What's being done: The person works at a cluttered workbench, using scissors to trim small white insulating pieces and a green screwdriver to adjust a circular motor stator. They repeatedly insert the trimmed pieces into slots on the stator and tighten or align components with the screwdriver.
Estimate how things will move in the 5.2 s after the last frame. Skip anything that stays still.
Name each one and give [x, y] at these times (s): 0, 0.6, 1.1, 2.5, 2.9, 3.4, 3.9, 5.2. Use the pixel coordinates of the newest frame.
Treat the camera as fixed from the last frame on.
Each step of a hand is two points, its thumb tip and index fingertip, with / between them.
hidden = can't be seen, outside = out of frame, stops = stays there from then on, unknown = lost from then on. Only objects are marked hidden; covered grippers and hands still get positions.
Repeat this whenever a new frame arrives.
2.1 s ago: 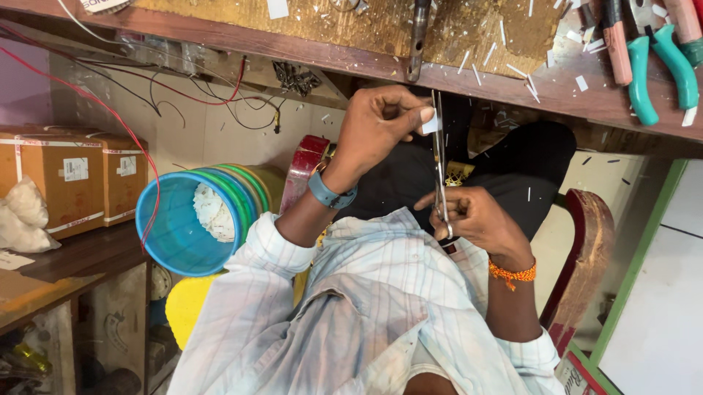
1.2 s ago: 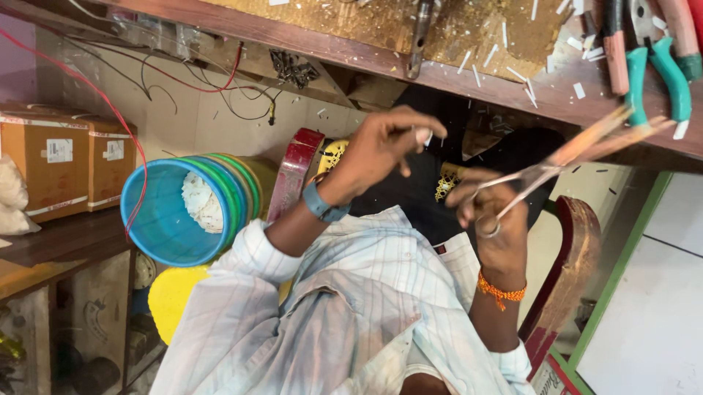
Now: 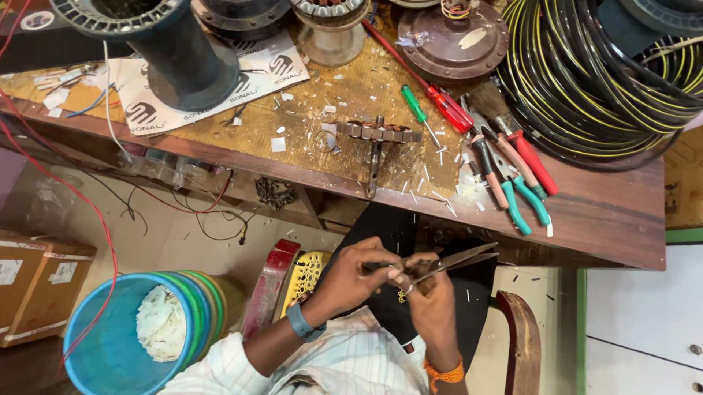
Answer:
metal scissors: [445, 264] [479, 255] [480, 253] [397, 288] [396, 293] [485, 265] [452, 269] [402, 286]
small white insulating piece: [400, 271] [409, 262] [413, 270] [390, 258] [387, 259] [415, 262] [406, 269] [397, 259]
left hand: [395, 273]/[399, 268] [399, 268]/[405, 245] [405, 272]/[410, 259] [386, 250]/[385, 247] [385, 250]/[382, 251] [409, 261]/[406, 256] [399, 261]/[401, 255] [395, 256]/[393, 248]
right hand: [396, 275]/[407, 265] [411, 271]/[429, 260] [415, 280]/[427, 263] [389, 362]/[382, 333] [389, 362]/[386, 343] [420, 265]/[439, 247] [412, 309]/[418, 289] [391, 360]/[388, 328]

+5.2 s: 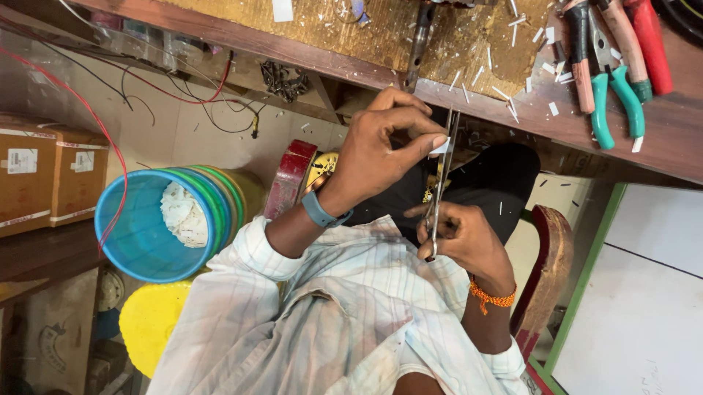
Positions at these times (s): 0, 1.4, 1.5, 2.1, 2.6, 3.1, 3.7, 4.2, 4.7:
metal scissors: [442, 181] [545, 30] stops
small white insulating piece: [440, 146] [418, 107] [416, 105] [433, 109] [427, 102] [422, 91] [434, 108] [435, 114] [433, 104]
left hand: [438, 142]/[437, 131] [404, 110]/[408, 107] [406, 112]/[409, 110] [420, 111]/[424, 112] [410, 101]/[413, 94] [425, 96]/[425, 74] [428, 110]/[428, 97] [430, 115]/[425, 116] [428, 103]/[431, 91]
right hand: [415, 255]/[412, 220] [424, 117]/[425, 87] [421, 113]/[423, 95] [440, 116]/[449, 107] [439, 106]/[437, 98] [436, 86]/[440, 87] [443, 109]/[453, 102] [440, 113]/[453, 105] [438, 106]/[446, 106]

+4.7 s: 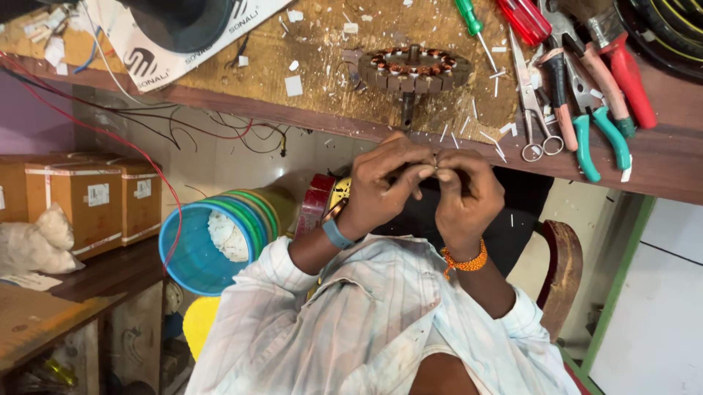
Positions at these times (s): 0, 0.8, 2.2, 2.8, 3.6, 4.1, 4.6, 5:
small white insulating piece: [434, 162] [439, 170] hidden [431, 95] [450, 83] [445, 88] [440, 101] [446, 96]
circular motor stator with shaft: [413, 69] [413, 69] [435, 85] [414, 94] [408, 90] [399, 99] [414, 94] [418, 89]
left hand: [428, 165]/[430, 155] [429, 180]/[438, 158] [426, 95]/outside [415, 95]/[432, 55] [427, 89]/[431, 65] [431, 94]/[444, 59] [426, 107]/[421, 69] [436, 105]/[425, 59]
right hand: [439, 163]/[446, 160] [449, 168]/[449, 167] [460, 99]/[463, 99] [439, 94]/[446, 90] [459, 82]/[467, 83] [455, 95]/[461, 85] [450, 103]/[458, 100] [455, 102]/[456, 101]

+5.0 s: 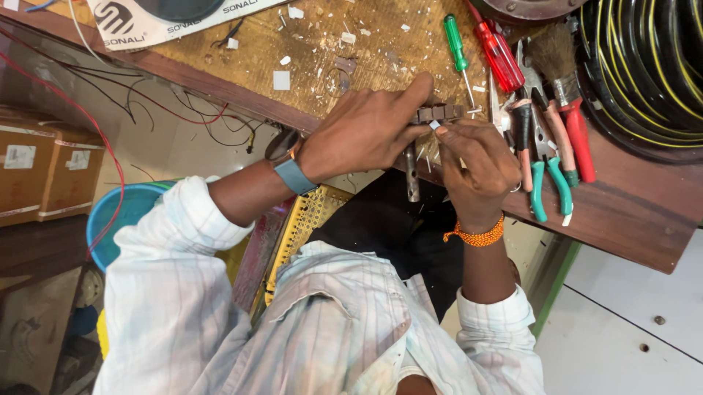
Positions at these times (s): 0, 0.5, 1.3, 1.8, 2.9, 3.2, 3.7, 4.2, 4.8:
small white insulating piece: [435, 125] [430, 127] [423, 123] hidden [390, 139] [389, 146] hidden hidden hidden
circular motor stator with shaft: [417, 114] [410, 119] [407, 115] [400, 113] [378, 128] [379, 135] [382, 141] [387, 153] [384, 150]
left hand: [424, 131]/[420, 86] [423, 137]/[423, 88] [422, 135]/[421, 87] [409, 128]/[427, 76] [384, 149]/[378, 94] [384, 149]/[368, 120] [382, 150]/[371, 128] [389, 171]/[375, 143] [388, 170]/[373, 146]
right hand: [442, 132]/[444, 132] [445, 137]/[444, 133] [439, 136]/[433, 126] [425, 128]/[416, 122] [396, 140]/[415, 110] [386, 145]/[403, 118] [404, 152]/[401, 119] [410, 180]/[408, 139] [411, 175]/[404, 150]

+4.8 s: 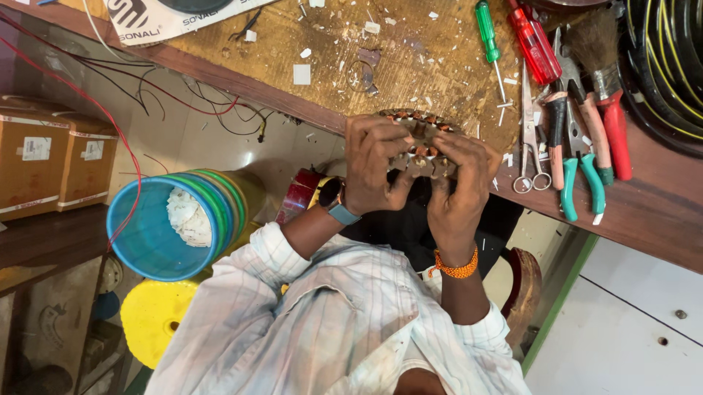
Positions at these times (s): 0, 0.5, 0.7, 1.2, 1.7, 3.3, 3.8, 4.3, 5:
circular motor stator with shaft: [418, 143] [427, 120] [428, 109] [427, 122] [423, 145] [449, 143] [452, 147] [457, 148] [455, 153]
left hand: [422, 163]/[409, 138] [423, 135]/[422, 97] [425, 124]/[420, 88] [423, 134]/[416, 101] [414, 163]/[416, 137] unknown
right hand: [444, 169]/[440, 142] [450, 138]/[452, 130] [459, 144]/[453, 118] [441, 143]/[470, 110] [436, 158]/[446, 137] [464, 157]/[475, 133] [475, 153]/[483, 132] [475, 158]/[490, 134] [473, 155]/[484, 135]

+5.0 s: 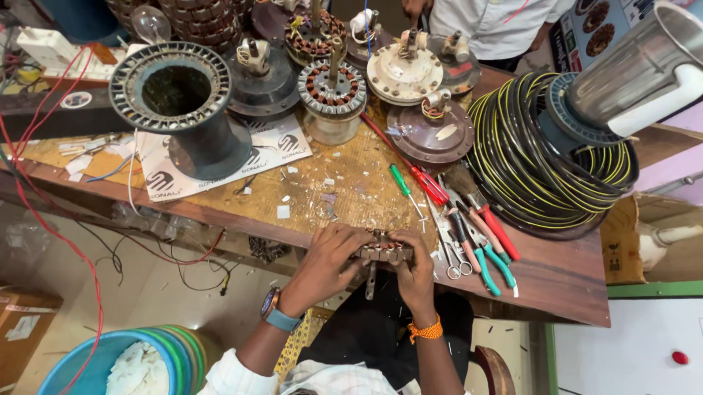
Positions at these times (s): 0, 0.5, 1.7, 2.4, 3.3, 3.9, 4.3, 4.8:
circular motor stator with shaft: [377, 248] [377, 245] [383, 244] [379, 242] [368, 223] [360, 230] stops
green screwdriver: [405, 190] [405, 190] [405, 190] [405, 190] [404, 189] [477, 256] [476, 258] [424, 257]
left hand: [360, 265]/[370, 235] [357, 260]/[368, 233] [364, 259]/[367, 230] [359, 256]/[369, 228] [358, 235]/[366, 212] [370, 249]/[362, 225] stops
right hand: [391, 251]/[394, 237] [388, 252]/[393, 233] [389, 252]/[390, 231] [401, 251]/[393, 232] [400, 196]/[406, 174] [462, 245]/[491, 227] [459, 249]/[512, 235] [410, 251]/[432, 240]

